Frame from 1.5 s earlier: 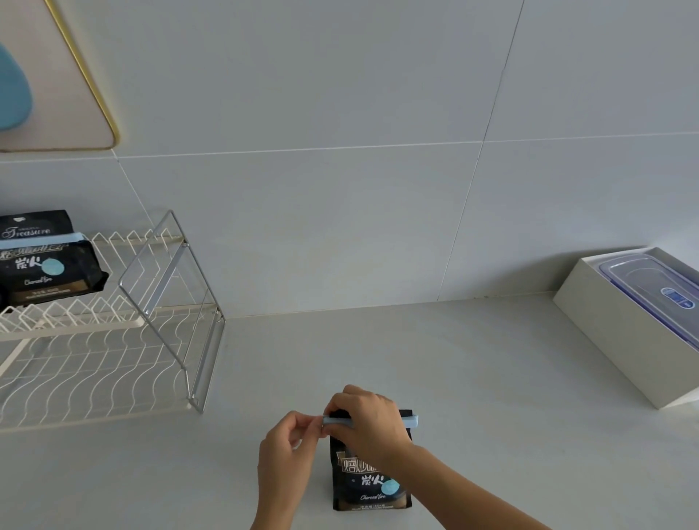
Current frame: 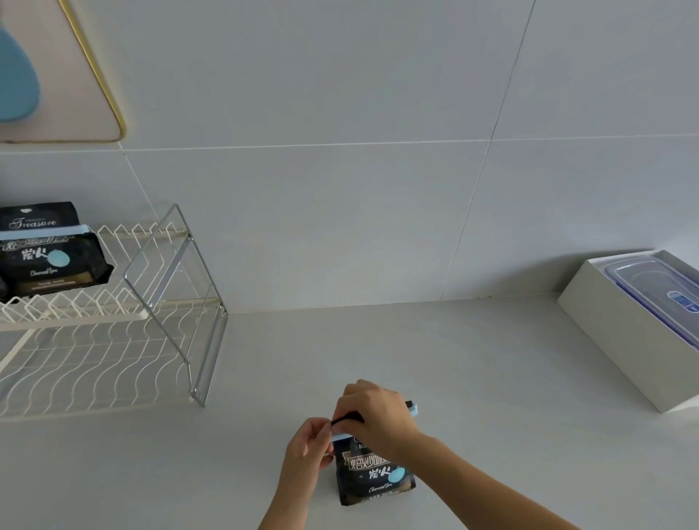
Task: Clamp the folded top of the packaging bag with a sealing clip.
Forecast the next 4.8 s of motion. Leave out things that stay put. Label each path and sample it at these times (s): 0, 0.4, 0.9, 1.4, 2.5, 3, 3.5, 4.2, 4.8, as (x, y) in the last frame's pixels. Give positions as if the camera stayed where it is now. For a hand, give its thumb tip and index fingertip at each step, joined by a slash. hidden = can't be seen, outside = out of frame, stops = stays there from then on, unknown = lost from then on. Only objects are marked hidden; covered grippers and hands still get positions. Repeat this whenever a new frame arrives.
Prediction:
black coffee bag: (372, 458) (374, 457) (387, 454) (386, 462) (390, 471) (402, 471) (376, 468) stops
light blue sealing clip: (374, 423) (373, 426) (381, 426) (381, 433) (373, 446) (373, 456) (373, 441) stops
left hand: (329, 426)/(334, 435) (333, 424)/(338, 432) (397, 414)/(395, 402) (410, 417)/(406, 414) (413, 417)/(402, 417) (410, 451)/(405, 450) (368, 436)/(367, 429) (368, 439)/(363, 439) (349, 436)/(347, 439)
right hand: (330, 418)/(335, 421) (339, 406)/(338, 413) (418, 396)/(399, 401) (419, 401)/(401, 397) (398, 401)/(397, 419) (409, 408)/(404, 426) (378, 407)/(376, 418) (379, 426)/(385, 428) (393, 429)/(398, 433)

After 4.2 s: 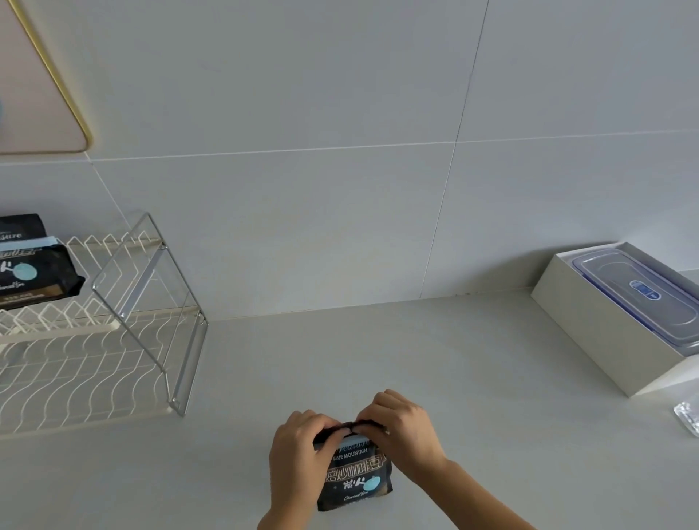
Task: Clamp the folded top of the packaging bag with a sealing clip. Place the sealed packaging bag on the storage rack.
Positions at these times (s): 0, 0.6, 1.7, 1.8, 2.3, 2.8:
black coffee bag: (354, 467) (352, 468) (308, 420) (281, 386) outside (76, 251)
light blue sealing clip: (352, 439) (350, 444) (307, 381) (280, 352) outside (71, 226)
left hand: (346, 438)/(341, 438) (327, 435)/(326, 439) (283, 423)/(283, 404) (247, 397)/(250, 373) outside (43, 257)/(56, 247)
right hand: (356, 424)/(362, 426) (370, 426)/(375, 430) (337, 432)/(334, 404) (312, 402)/(306, 371) (66, 217)/(22, 165) (100, 241)/(114, 217)

